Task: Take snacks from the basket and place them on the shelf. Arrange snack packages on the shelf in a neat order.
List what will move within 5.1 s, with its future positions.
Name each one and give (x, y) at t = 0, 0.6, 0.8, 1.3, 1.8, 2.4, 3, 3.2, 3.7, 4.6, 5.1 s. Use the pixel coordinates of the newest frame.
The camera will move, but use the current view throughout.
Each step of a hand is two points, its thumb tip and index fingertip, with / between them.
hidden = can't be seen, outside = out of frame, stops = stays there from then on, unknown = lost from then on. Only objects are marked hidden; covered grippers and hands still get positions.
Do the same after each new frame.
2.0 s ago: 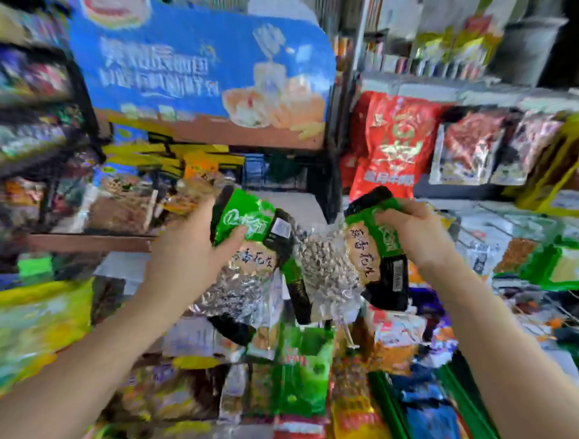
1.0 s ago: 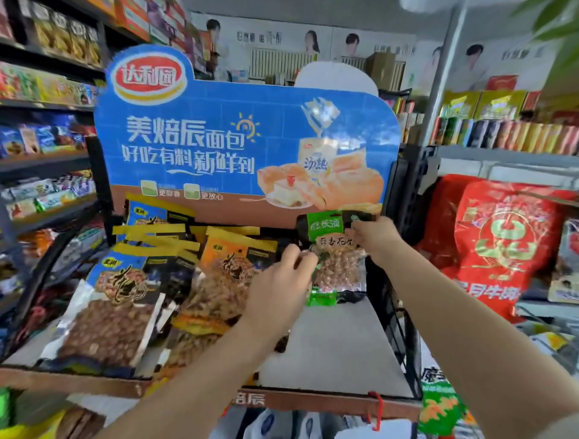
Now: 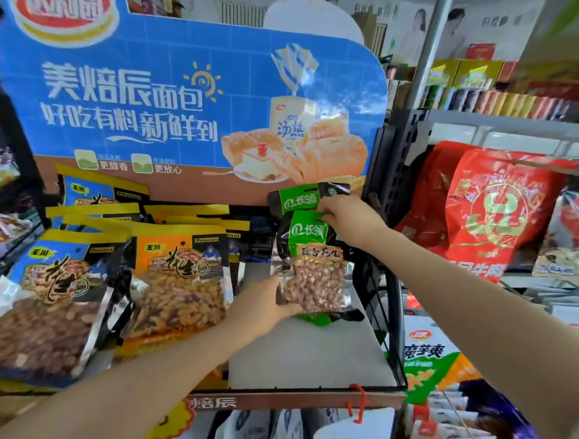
green and black peanut packet: (314, 268) (306, 254) stops
green and black peanut packet: hidden hidden outside outside outside outside outside outside outside outside (288, 318)
green and black peanut packet: hidden hidden outside outside outside outside outside outside outside outside (352, 287)
left hand: (305, 307)/(285, 286) (316, 402)/(323, 384) outside outside outside outside outside outside outside outside/(39, 407) (275, 308)/(268, 282)
right hand: (324, 211)/(319, 208) (394, 329)/(391, 326) outside unknown

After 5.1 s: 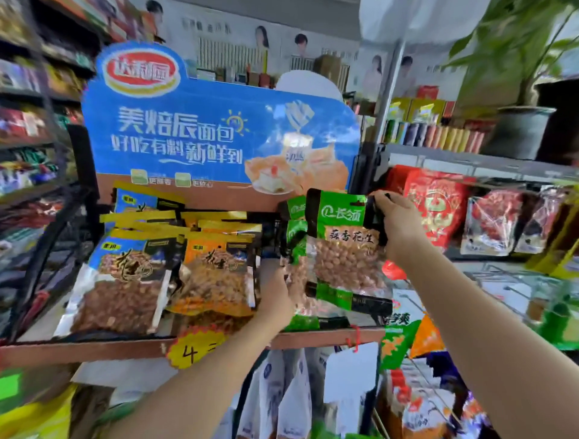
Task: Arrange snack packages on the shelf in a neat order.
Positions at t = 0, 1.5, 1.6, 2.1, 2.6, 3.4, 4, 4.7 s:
green and black peanut packet: (303, 285) (299, 273) stops
green and black peanut packet: (348, 253) (333, 280) stops
blue and yellow peanut packet: hidden hidden hidden (123, 214) (141, 214) (132, 209) (133, 215) (131, 207)
left hand: (293, 278)/(286, 263) (249, 253)/(255, 228) (215, 249)/(219, 227) (98, 241)/(109, 228) (114, 212)/(129, 207) (133, 204)/(130, 202) (106, 201)/(105, 192) (126, 206)/(125, 205)
right hand: (376, 193)/(372, 203) (284, 210)/(284, 212) (257, 214)/(259, 217) (165, 225)/(179, 225) (176, 225)/(186, 217) (163, 204)/(168, 211) (185, 220)/(186, 218) (178, 230)/(186, 210)

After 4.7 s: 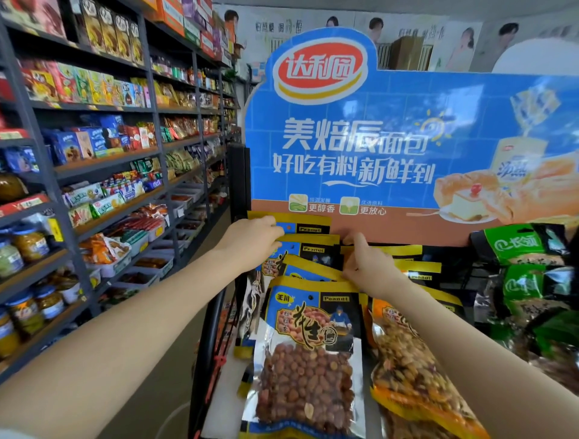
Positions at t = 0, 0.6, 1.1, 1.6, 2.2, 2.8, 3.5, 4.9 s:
blue and yellow peanut packet: (308, 360) (308, 360) (308, 360) (308, 360) (308, 360) (304, 336) (282, 319) (285, 339)
blue and yellow peanut packet: (310, 271) (310, 271) (310, 271) (310, 271) (296, 259) (290, 250) stops
blue and yellow peanut packet: (303, 247) (302, 251) (292, 255) (296, 247) (292, 235) stops
orange and yellow peanut packet: (418, 358) (418, 358) (418, 358) (418, 358) (418, 358) (418, 358) (418, 358) (411, 330)
left hand: (280, 238)/(275, 236) (288, 234)/(276, 238) (275, 219)/(269, 217) (276, 235)/(267, 233) (291, 251)/(291, 242) (297, 269)/(297, 251) (275, 254)/(276, 238) (383, 234)/(381, 210)
right hand: (340, 269)/(344, 242) (325, 242)/(325, 254) (317, 258)/(329, 263) (315, 240)/(330, 260) (313, 249)/(320, 262) (314, 266)/(318, 265) (282, 379)/(258, 318) (414, 269)/(424, 267)

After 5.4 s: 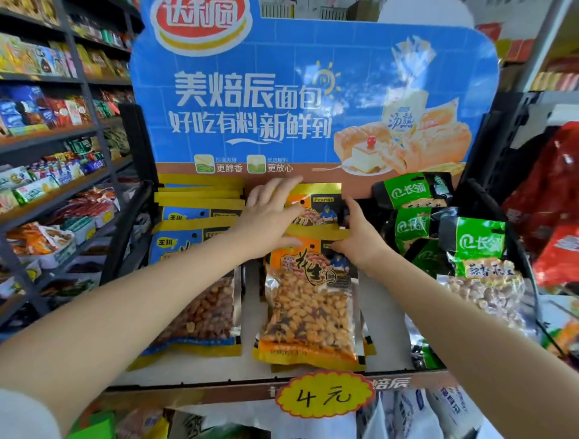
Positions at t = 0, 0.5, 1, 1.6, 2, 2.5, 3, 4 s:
orange and yellow peanut packet: (310, 299) (306, 303) (295, 273) (291, 305) (285, 306) (291, 301) (286, 310) (282, 304)
orange and yellow peanut packet: (312, 206) (307, 209) (328, 205) (348, 233) (306, 236) (324, 223) (332, 226) (359, 286)
left hand: (302, 241)/(301, 209) (293, 236)/(290, 236) (296, 205)/(297, 194) (274, 248)/(275, 247) (264, 242)/(270, 239) (292, 247)/(300, 233) (280, 259)/(283, 255) (281, 243)/(282, 240)
right hand: (326, 239)/(341, 195) (333, 232)/(341, 226) (360, 191)/(347, 194) (400, 170)/(394, 192) (338, 190)/(330, 192) (354, 206)/(347, 209) (345, 200)/(351, 202) (340, 250)/(343, 255)

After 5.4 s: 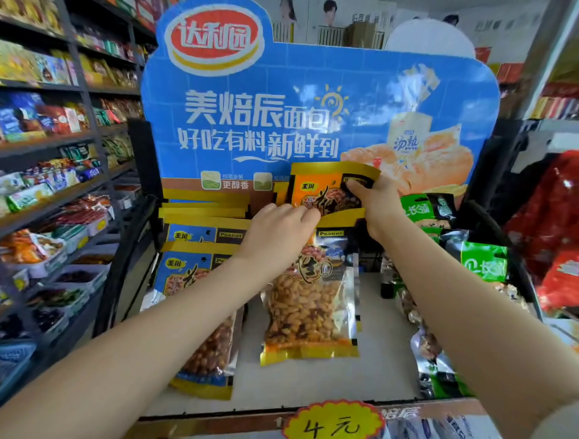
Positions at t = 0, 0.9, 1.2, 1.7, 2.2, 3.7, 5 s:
orange and yellow peanut packet: (309, 288) (312, 287) (307, 281) (310, 283) (312, 289) (316, 294) (330, 294)
orange and yellow peanut packet: (330, 195) (311, 217) (311, 217) (311, 217) (311, 217) (311, 219) (316, 221)
orange and yellow peanut packet: (282, 193) (292, 196) (300, 196) (307, 193) (316, 195) (305, 194) (311, 196)
left hand: (297, 234)/(299, 228) (314, 336)/(328, 276) (307, 330)/(317, 262) (306, 331)/(330, 282) (284, 341)/(290, 280) (324, 313)/(269, 247) (339, 317)/(288, 253)
right hand: (345, 183)/(342, 178) (309, 194)/(302, 176) (311, 185)/(311, 192) (313, 184)/(334, 183) (287, 260)/(280, 237) (332, 218)/(344, 197) (324, 186)/(324, 178)

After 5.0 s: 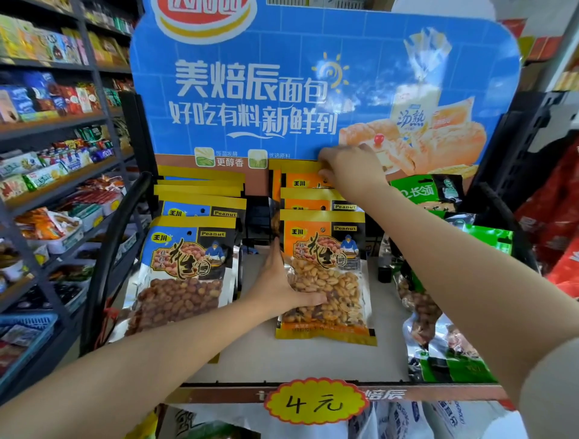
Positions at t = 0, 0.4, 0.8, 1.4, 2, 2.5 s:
green and black peanut packet: (421, 312) (421, 312) (421, 312) (421, 312) (438, 311) (432, 296)
green and black peanut packet: (479, 262) (479, 262) (479, 262) (479, 262) outside (568, 321)
left hand: (331, 299)/(284, 234) (329, 298)/(275, 233) (327, 297)/(277, 235) (412, 323)/(379, 249) (416, 327)/(405, 305) (398, 303)/(403, 284)
right hand: (322, 165)/(322, 156) (305, 167)/(309, 163) (295, 172)/(310, 158) (457, 203)/(465, 191) (467, 256)/(444, 204) (458, 271)/(444, 224)

